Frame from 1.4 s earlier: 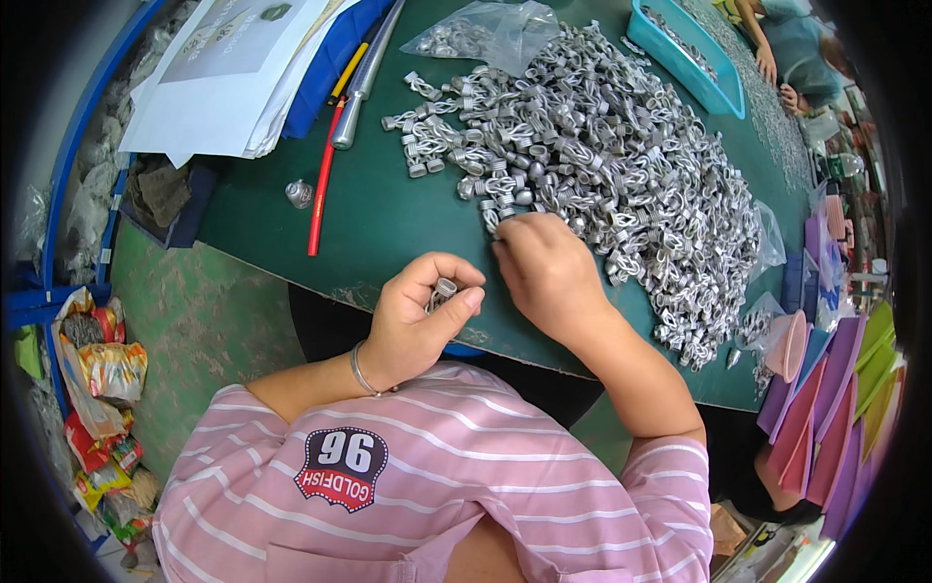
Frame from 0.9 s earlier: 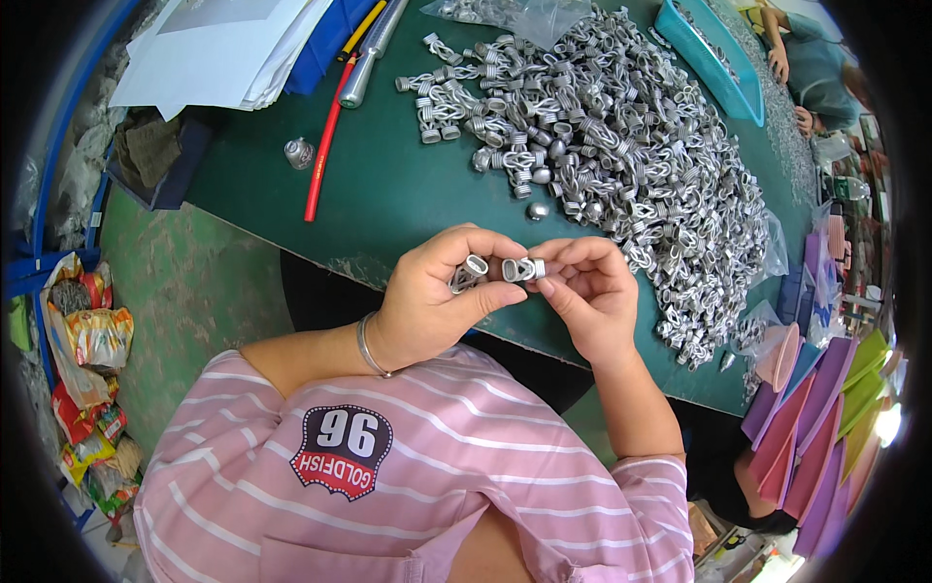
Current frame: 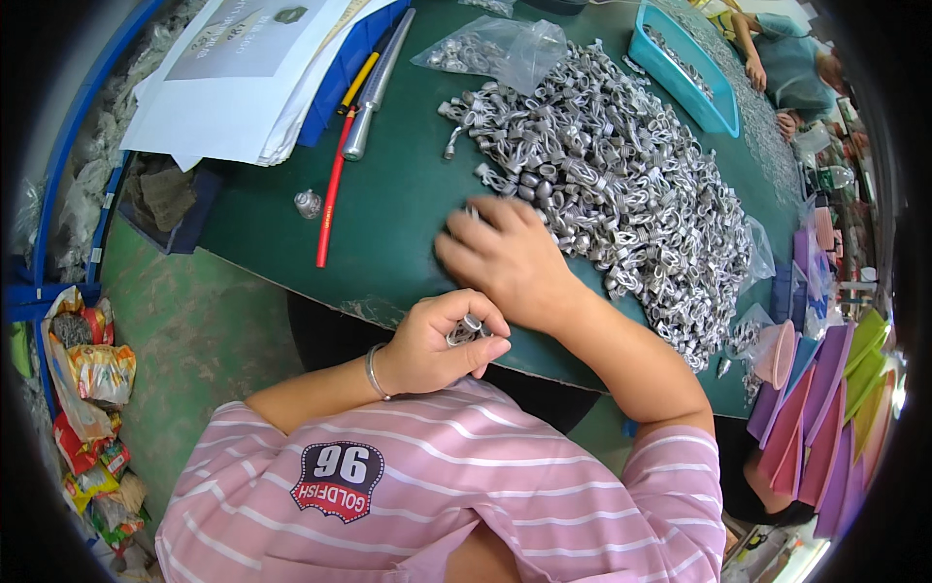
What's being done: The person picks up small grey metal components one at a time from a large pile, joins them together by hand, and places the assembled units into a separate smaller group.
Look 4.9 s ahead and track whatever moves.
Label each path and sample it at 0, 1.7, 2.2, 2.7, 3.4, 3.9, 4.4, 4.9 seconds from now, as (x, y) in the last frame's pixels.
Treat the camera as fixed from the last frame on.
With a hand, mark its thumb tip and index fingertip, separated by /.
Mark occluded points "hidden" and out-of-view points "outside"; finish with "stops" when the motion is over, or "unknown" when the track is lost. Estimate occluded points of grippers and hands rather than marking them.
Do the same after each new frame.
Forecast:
bunch of grey metal rings: (467, 329) (490, 340) (485, 341) (477, 339) (479, 342) (484, 346) stops
domed grey metal ring: hidden (581, 301) (581, 301) (618, 333) hidden hidden hidden hidden
left hand: (498, 348)/(497, 336) (517, 355)/(513, 342) (513, 355)/(508, 342) (505, 353)/(504, 341) (505, 356)/(503, 341) (511, 359)/(510, 344) stops

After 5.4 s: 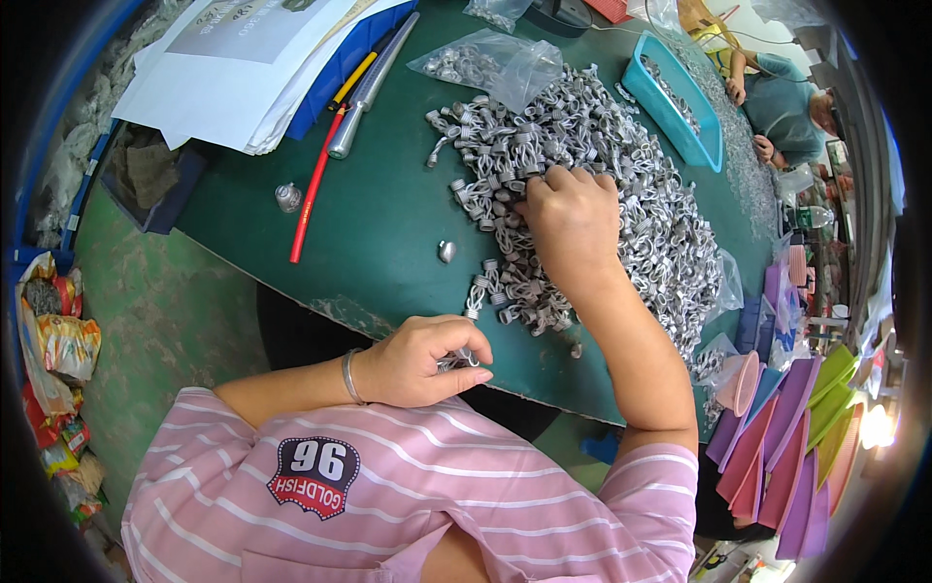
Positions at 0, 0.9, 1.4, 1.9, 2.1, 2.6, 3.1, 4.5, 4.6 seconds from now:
bunch of grey metal rings: (457, 359) (453, 359) (456, 357) (448, 360) (438, 352) (437, 348) (449, 347) (443, 330) (443, 332)
domed grey metal ring: hidden hidden hidden (616, 215) (624, 244) hidden hidden hidden hidden
left hand: (482, 375)/(481, 358) (478, 376)/(477, 360) (480, 374)/(480, 357) (476, 374)/(473, 361) (460, 369)/(461, 355) (458, 363)/(458, 351) (474, 365)/(472, 353) (468, 341)/(473, 334) (469, 342)/(471, 333)
right hand: (540, 207)/(544, 208) (625, 246)/(597, 227) (556, 158)/(564, 144) (630, 232)/(616, 199) (656, 252)/(636, 218) (795, 276)/(780, 275) (623, 101)/(611, 105) (583, 355)/(597, 343) (566, 352)/(585, 341)

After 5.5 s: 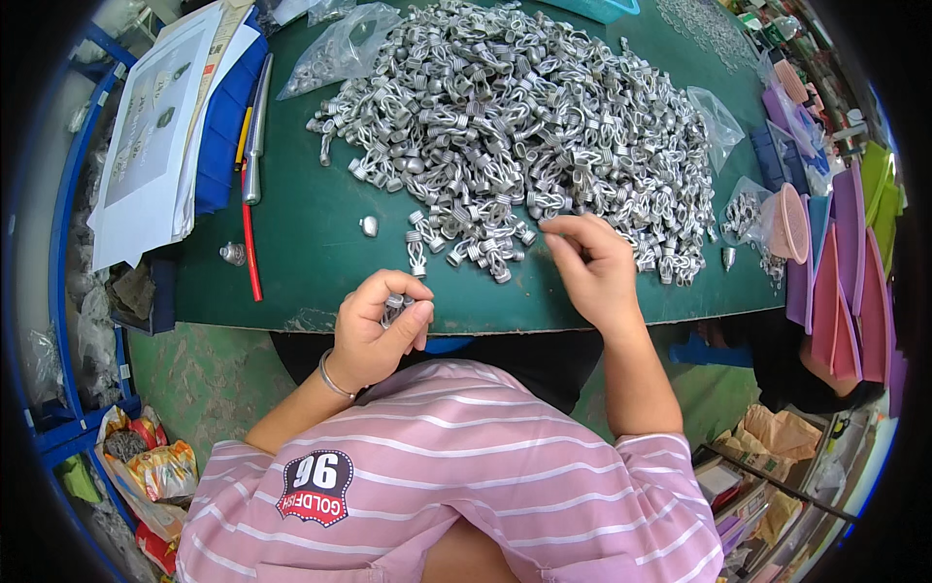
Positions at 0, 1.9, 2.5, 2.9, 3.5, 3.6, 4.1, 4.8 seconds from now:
bunch of grey metal rings: (395, 308) (416, 311) (421, 321) stops
domed grey metal ring: (368, 226) (368, 226) (390, 247) hidden hidden hidden hidden hidden
left hand: (425, 308)/(422, 298) (442, 311)/(439, 303) (446, 322)/(439, 311) stops
right hand: (554, 238)/(550, 231) (432, 228)/(417, 220) (399, 248)/(377, 231) (446, 162)/(448, 154) (436, 181)/(443, 166) (427, 183)/(425, 168) (467, 140)/(435, 137) (423, 173)/(426, 164)

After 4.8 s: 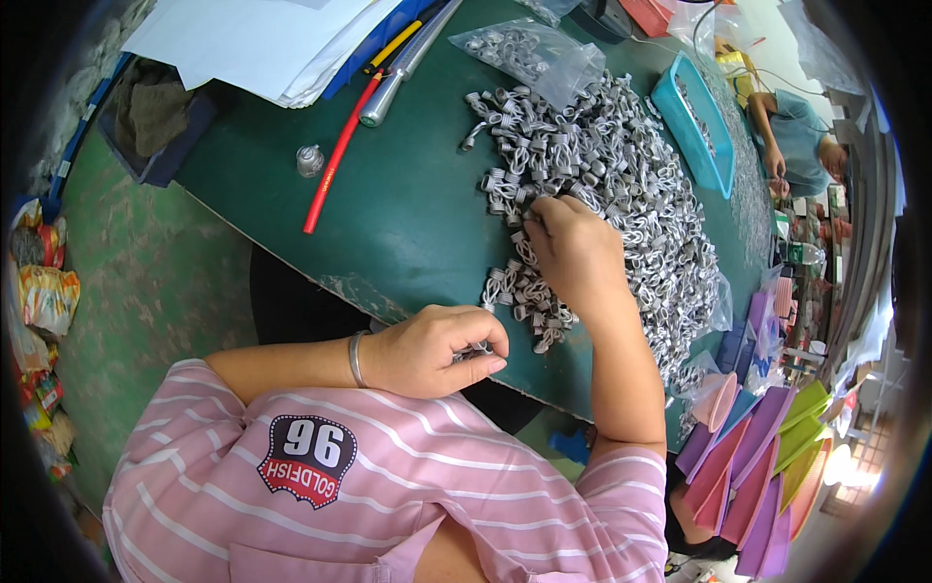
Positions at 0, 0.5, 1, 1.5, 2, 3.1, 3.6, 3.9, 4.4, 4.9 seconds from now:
bunch of grey metal rings: (472, 351) (471, 351) (472, 351) (473, 348) (469, 347) (468, 349) (466, 352) (465, 350) (447, 339) (443, 327)
domed grey metal ring: hidden hidden hidden (532, 204) (655, 251) hidden hidden hidden hidden hidden
domed grey metal ring: hidden hidden hidden hidden hidden (603, 178) (638, 226) (655, 181) hidden hidden
left hand: (495, 363)/(493, 352) (494, 364)/(493, 354) (494, 362)/(497, 351) (493, 361)/(494, 350) (492, 362)/(493, 350) (491, 364)/(492, 353) (489, 365)/(491, 353) (488, 363)/(489, 352) (471, 351)/(473, 345) (465, 342)/(467, 335)
right hand: (538, 223)/(545, 217) (619, 264)/(596, 239) (542, 213)/(537, 194) (537, 218)/(541, 198) (670, 260)/(654, 236) (614, 187)/(607, 176) (629, 236)/(647, 209) (628, 165)/(626, 171) (687, 212)/(676, 208) (734, 279)/(726, 285)

